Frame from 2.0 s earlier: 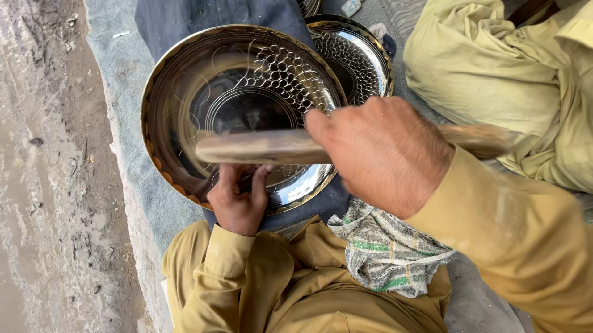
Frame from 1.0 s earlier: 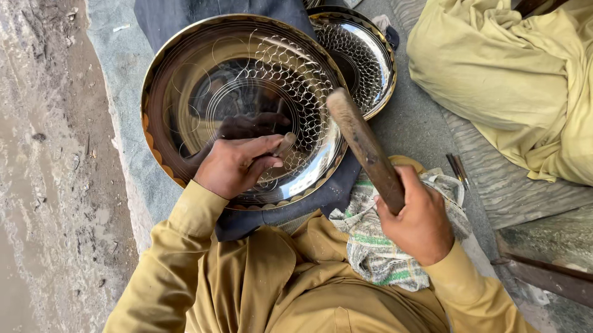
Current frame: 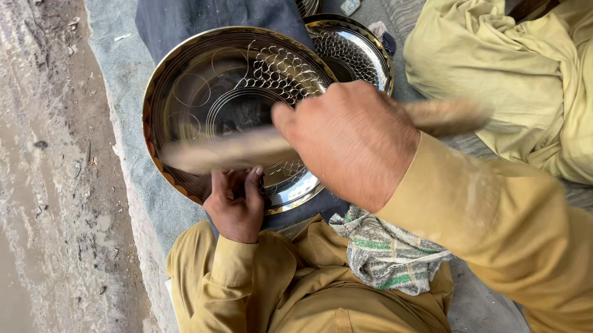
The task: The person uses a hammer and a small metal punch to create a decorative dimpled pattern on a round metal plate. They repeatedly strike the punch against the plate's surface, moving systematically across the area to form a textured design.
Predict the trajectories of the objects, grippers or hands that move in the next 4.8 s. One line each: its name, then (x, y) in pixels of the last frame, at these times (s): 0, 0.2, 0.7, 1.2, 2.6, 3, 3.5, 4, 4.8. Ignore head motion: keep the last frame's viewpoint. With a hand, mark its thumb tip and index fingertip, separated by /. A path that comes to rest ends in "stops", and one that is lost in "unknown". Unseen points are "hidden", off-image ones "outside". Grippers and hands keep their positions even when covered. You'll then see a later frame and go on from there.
wooden mallet stick: (329, 136) (344, 143) (335, 97) (381, 149) (350, 158) (341, 138) (307, 139) (367, 171) (362, 168)
small metal punch: (239, 165) (230, 167) (242, 163) hidden hidden hidden (234, 175) (280, 159) (248, 169)
large shiny gold-rimmed metal plate: (244, 120) (244, 120) (246, 133) (248, 121) stops
left hand: (256, 169)/(237, 163) (251, 171)/(230, 159) (264, 178)/(247, 155) (273, 168)/(264, 158) (270, 169)/(264, 150) (257, 171)/(238, 172) (257, 175)/(243, 174) (278, 175)/(280, 154) (269, 169)/(272, 147)
right hand: (311, 142)/(301, 124) (333, 145)/(320, 123) (337, 133)/(356, 104) (381, 150)/(359, 123) (365, 169)/(355, 141) (304, 140)/(302, 128) (300, 136)/(303, 124) (385, 195)/(386, 172) (375, 178)/(373, 155)

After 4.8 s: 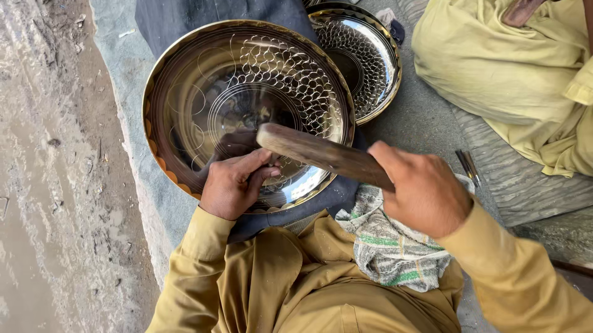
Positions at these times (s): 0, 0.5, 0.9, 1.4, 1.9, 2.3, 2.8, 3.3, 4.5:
wooden mallet stick: (363, 167) (272, 144) (307, 141) (355, 143) (352, 202) (358, 151) (339, 147) (303, 137) (323, 133)
small metal punch: (248, 170) (228, 176) (234, 176) (256, 165) (248, 166) (241, 168) (233, 178) (225, 188) (246, 167)
left hand: (270, 170)/(272, 147) (255, 176)/(238, 177) (259, 179)/(243, 176) (267, 177)/(263, 158) (280, 188)/(293, 169) (260, 176)/(246, 161) (258, 178)/(241, 173) (258, 182)/(237, 183) (270, 178)/(258, 171)
right hand: (377, 176)/(374, 154) (298, 145)/(293, 133) (301, 137)/(305, 126) (376, 165)/(370, 137) (358, 221)/(367, 204) (365, 182)/(377, 160) (321, 145)/(310, 133) (284, 147)/(279, 123) (348, 142)/(330, 123)

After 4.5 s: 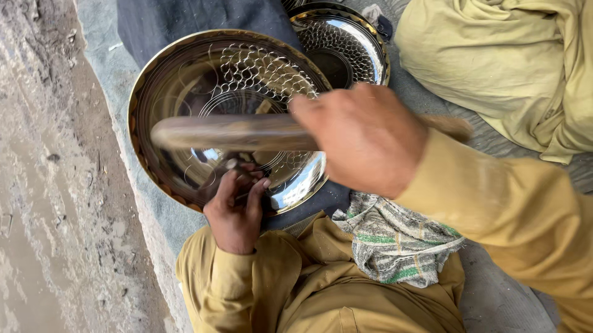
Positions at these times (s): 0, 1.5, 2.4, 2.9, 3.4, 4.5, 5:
wooden mallet stick: (313, 131) (363, 196) (367, 130) (368, 152) (366, 191) (335, 119) (359, 153)
small metal punch: (241, 170) (299, 173) hidden hidden hidden (237, 168) (275, 159)
large shiny gold-rimmed metal plate: (232, 123) (232, 123) (232, 123) (232, 123) (232, 123) (237, 130) (245, 128)
left hand: (266, 180)/(253, 173) (285, 189)/(303, 166) (271, 179)/(245, 166) (280, 182)/(271, 156) (293, 190)/(304, 162) (251, 188)/(236, 155) (279, 185)/(277, 150)
right hand: (339, 139)/(320, 121) (371, 217)/(377, 199) (348, 136)/(326, 116) (383, 164)/(364, 138) (379, 215)/(381, 191) (329, 159)/(342, 137) (341, 180)/(356, 163)

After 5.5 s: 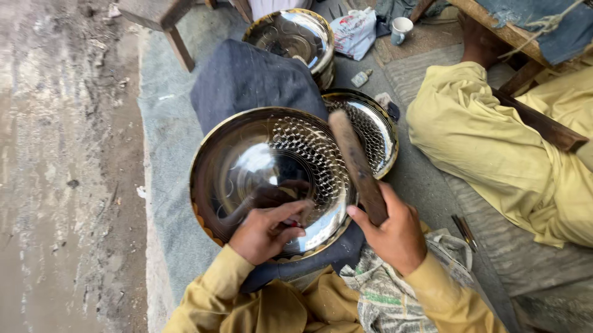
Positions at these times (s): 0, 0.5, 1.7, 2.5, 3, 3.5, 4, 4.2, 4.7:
wooden mallet stick: (364, 183) (395, 244) (321, 177) (373, 198) (396, 248) (398, 228) (361, 191) (348, 188) (346, 170)
small metal punch: (300, 213) (321, 223) (266, 219) (301, 200) (332, 219) (314, 208) (293, 203) (279, 205) (272, 210)
large shiny gold-rimmed metal plate: (273, 184) (277, 172) stops
left hand: (301, 237)/(307, 205) (311, 238)/(329, 217) (288, 224)/(269, 222) (304, 222)/(304, 197) (319, 233)/(337, 215) (311, 224)/(315, 202) (298, 220)/(296, 200) (294, 219)/(284, 202) (294, 216)/(280, 212)
right hand: (349, 211)/(364, 186) (378, 258)/(389, 235) (336, 184)/(320, 167) (398, 225)/(378, 195) (394, 267)/(405, 244) (398, 253)/(402, 229) (387, 216)/(373, 192) (375, 204)/(357, 182) (349, 175)/(334, 160)

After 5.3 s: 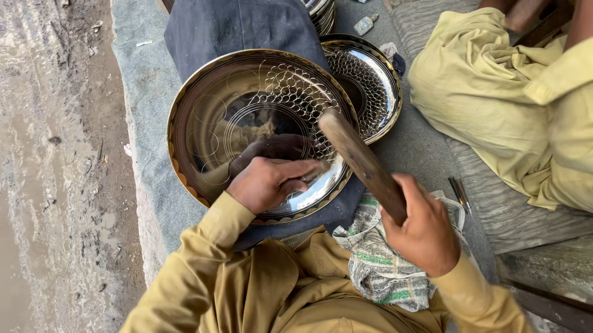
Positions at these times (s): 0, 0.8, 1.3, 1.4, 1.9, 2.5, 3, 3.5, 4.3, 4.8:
wooden mallet stick: (380, 183) (379, 179) (353, 142) (328, 142) (326, 128) (371, 143) (366, 178) (365, 186) (384, 205) (374, 139)
small metal punch: (313, 173) (300, 170) (261, 174) (259, 175) (251, 181) (240, 189) (230, 197) (245, 190) (322, 173) (282, 165)
left hand: (306, 189)/(320, 162) (299, 183)/(305, 161) (279, 180)/(264, 173) (279, 181)/(261, 176) (277, 179)/(261, 180) (276, 186)/(259, 176) (259, 193)/(234, 178) (269, 191)/(250, 168) (297, 184)/(322, 168) (288, 176)/(285, 156)
right hand: (381, 207)/(389, 177) (392, 201)/(391, 178) (347, 146)/(333, 129) (335, 151)/(320, 136) (308, 135)/(301, 116) (346, 151)/(339, 136) (367, 198)/(374, 174) (366, 207)/(374, 181) (391, 225)/(396, 198) (398, 165)/(394, 136)

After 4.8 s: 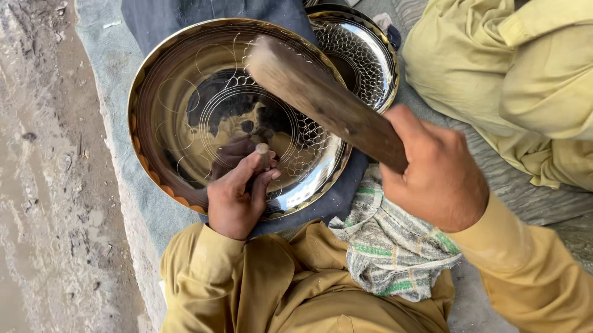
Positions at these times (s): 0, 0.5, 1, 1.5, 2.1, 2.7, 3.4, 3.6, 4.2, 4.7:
wooden mallet stick: (361, 126) (346, 132) (225, 155) (279, 123) (343, 96) (400, 170) (376, 186) (377, 192) (367, 150) (370, 187)
small metal punch: (264, 158) (248, 166) (233, 173) (219, 179) (210, 173) (299, 148) (307, 154) (308, 158) (305, 157) (303, 156)
large shiny gold-rimmed metal plate: (240, 119) (240, 119) (240, 119) (240, 119) (241, 135) (231, 129) stops
left hand: (272, 169)/(266, 148) (257, 172)/(246, 171) (258, 179)/(226, 171) (249, 173)/(231, 169) (236, 188)/(211, 152) (289, 167)/(303, 140) (287, 173)/(304, 147) (286, 174)/(302, 150) (267, 162)/(259, 155) (287, 173)/(306, 146)
right hand: (388, 154)/(382, 122) (307, 132)/(300, 119) (232, 173)/(241, 159) (238, 147)/(252, 123) (339, 132)/(346, 103) (390, 193)/(400, 160) (372, 213)/(385, 185) (377, 212)/(390, 188) (380, 161)/(363, 135) (376, 205)/(389, 175)

